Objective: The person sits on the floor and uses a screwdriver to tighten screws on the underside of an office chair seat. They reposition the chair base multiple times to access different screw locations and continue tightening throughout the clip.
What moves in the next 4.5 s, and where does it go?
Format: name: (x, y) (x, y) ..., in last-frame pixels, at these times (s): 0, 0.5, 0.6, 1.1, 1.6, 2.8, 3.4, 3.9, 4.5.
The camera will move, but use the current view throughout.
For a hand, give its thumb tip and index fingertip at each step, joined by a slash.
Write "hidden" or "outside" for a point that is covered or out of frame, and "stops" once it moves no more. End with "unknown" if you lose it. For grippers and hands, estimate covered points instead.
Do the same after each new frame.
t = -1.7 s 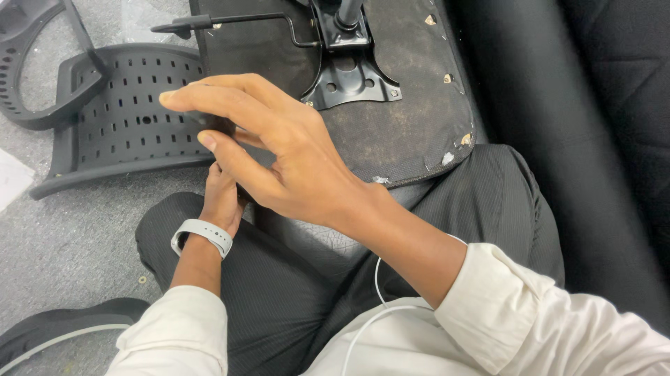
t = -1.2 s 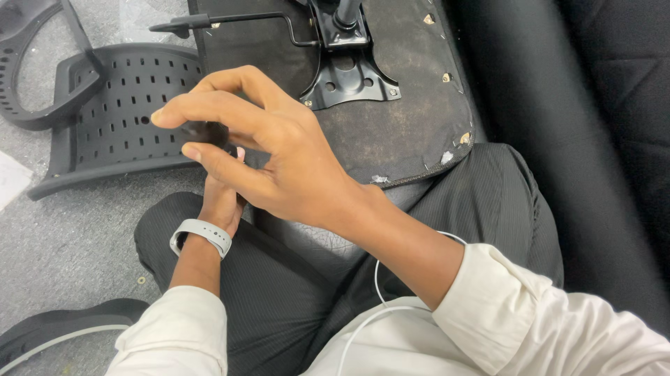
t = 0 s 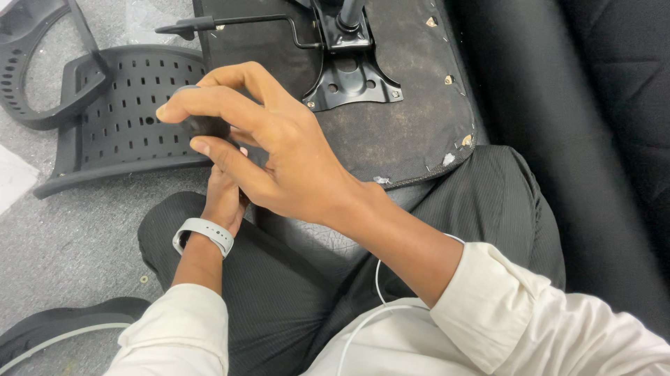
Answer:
black-handled screwdriver: (207, 125) (202, 122) (206, 119) (209, 126) (212, 124) (215, 119) (212, 120) (226, 115) (219, 120)
left hand: (244, 142)/(247, 139) (242, 148)/(248, 146) (241, 147)/(252, 149) (236, 146)/(231, 135) (233, 143)/(230, 131) (237, 148)/(235, 149) (241, 176)/(235, 161) (246, 180)/(242, 169) (249, 177)/(241, 162)
right hand: (198, 146)/(175, 121) (216, 135)/(175, 105) (219, 133)/(179, 102) (195, 148)/(180, 111) (203, 141)/(185, 113) (213, 133)/(190, 105) (226, 127)/(188, 102) (206, 130)/(202, 90) (205, 130)/(184, 104)

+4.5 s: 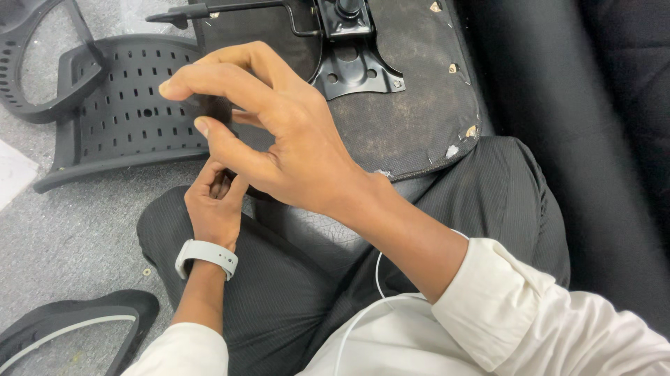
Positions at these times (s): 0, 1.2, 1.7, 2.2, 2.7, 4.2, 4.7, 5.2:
black-handled screwdriver: (216, 111) (214, 120) (208, 126) (210, 115) (203, 117) (213, 110) (208, 111) (218, 113)
left hand: (249, 171)/(240, 156) (260, 171)/(234, 138) (261, 174)/(248, 152) stops
right hand: (202, 122)/(179, 94) (213, 136)/(185, 106) (198, 151)/(176, 106) (199, 129)/(179, 95) (187, 132)/(172, 103) (209, 122)/(182, 85) (203, 125)/(171, 92) (208, 129)/(196, 93)

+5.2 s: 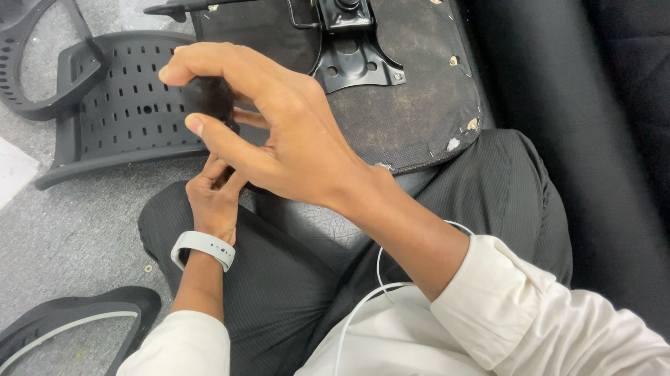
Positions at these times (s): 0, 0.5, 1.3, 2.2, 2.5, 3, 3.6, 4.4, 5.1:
black-handled screwdriver: (214, 104) (220, 98) (219, 98) (193, 124) (190, 116) stops
left hand: (252, 167)/(245, 149) (248, 167)/(243, 146) (251, 170)/(242, 146) (252, 172)/(241, 142) (253, 172)/(242, 141) (253, 173)/(241, 141) (253, 172)/(242, 140) (254, 173)/(242, 141) (251, 175)/(230, 136)
right hand: (204, 120)/(191, 84) (198, 115)/(198, 78) (206, 106)/(197, 59) (216, 111)/(162, 67) (193, 124)/(162, 79) (211, 122)/(160, 74) (207, 120)/(165, 83) (197, 120)/(157, 72) (202, 127)/(168, 82)

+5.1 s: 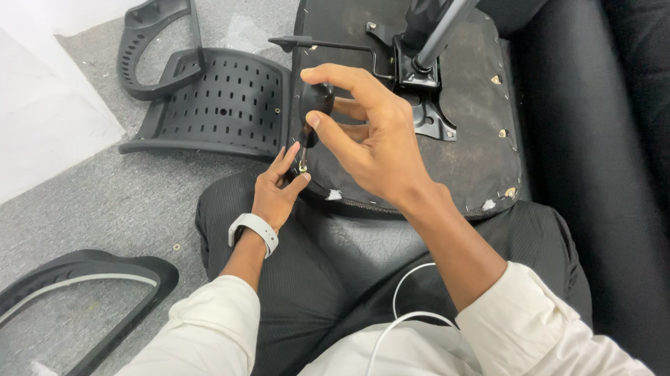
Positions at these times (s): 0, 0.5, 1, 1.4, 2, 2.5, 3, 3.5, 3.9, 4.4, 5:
left hand: (307, 179)/(299, 144) (309, 182)/(301, 146) (310, 182)/(302, 146) (310, 181)/(300, 146) (310, 182)/(301, 147) (309, 182)/(301, 148) (309, 182)/(300, 147) (308, 181)/(299, 147) (308, 182)/(298, 148) (308, 180)/(308, 162) (308, 179)/(308, 163)
right hand: (316, 118)/(311, 81) (313, 118)/(313, 88) (322, 123)/(312, 90) (317, 124)/(306, 93) (314, 127)/(309, 100) (323, 126)/(305, 94) (323, 128)/(305, 96) (322, 129)/(304, 97) (321, 131)/(303, 97) (311, 131)/(305, 93) (303, 134)/(303, 102)

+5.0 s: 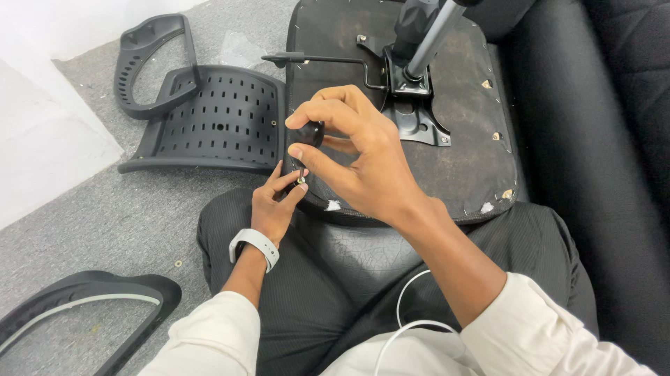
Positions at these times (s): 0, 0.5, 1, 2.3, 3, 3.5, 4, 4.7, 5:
black-handled screwdriver: (307, 137) (302, 132) (298, 132) (309, 129) (311, 134) (320, 129) (314, 127) (313, 127) (308, 130)
left hand: (305, 188)/(305, 172) (304, 188)/(304, 172) (305, 188)/(304, 172) (305, 187)/(304, 173) (307, 186)/(305, 175) (304, 188)/(303, 175) (303, 187)/(302, 175) (305, 186)/(302, 172) (305, 187)/(294, 164)
right hand: (295, 150)/(292, 119) (305, 141)/(288, 97) (302, 143)/(284, 105) (298, 141)/(296, 103) (303, 147)/(302, 110) (308, 140)/(315, 97) (318, 138)/(309, 104) (301, 136)/(305, 98) (305, 140)/(299, 110)

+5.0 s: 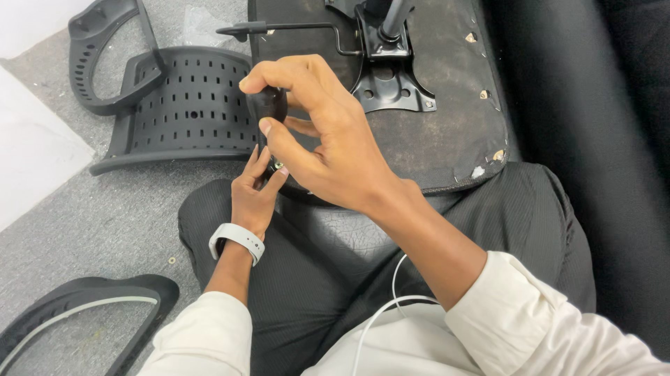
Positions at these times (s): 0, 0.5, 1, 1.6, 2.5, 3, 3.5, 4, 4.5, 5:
black-handled screwdriver: (269, 112) (274, 117) (287, 115) (291, 116) (277, 115) (275, 111) (277, 117) (288, 110) (280, 116) (289, 103)
left hand: (285, 171)/(272, 147) (288, 173)/(276, 145) (291, 175)/(287, 151) (295, 176)/(284, 146) (293, 176)/(287, 151) (295, 174)/(293, 157) (295, 177)/(288, 151) (298, 177)/(290, 153) (297, 177)/(286, 151) (296, 173)/(288, 157)
right hand: (268, 124)/(254, 89) (264, 129)/(280, 102) (284, 123)/(286, 86) (284, 122)/(296, 93) (291, 122)/(286, 97) (289, 118)/(280, 91) (281, 130)/(277, 91) (282, 122)/(286, 86) (267, 133)/(271, 102) (269, 119)/(274, 79)

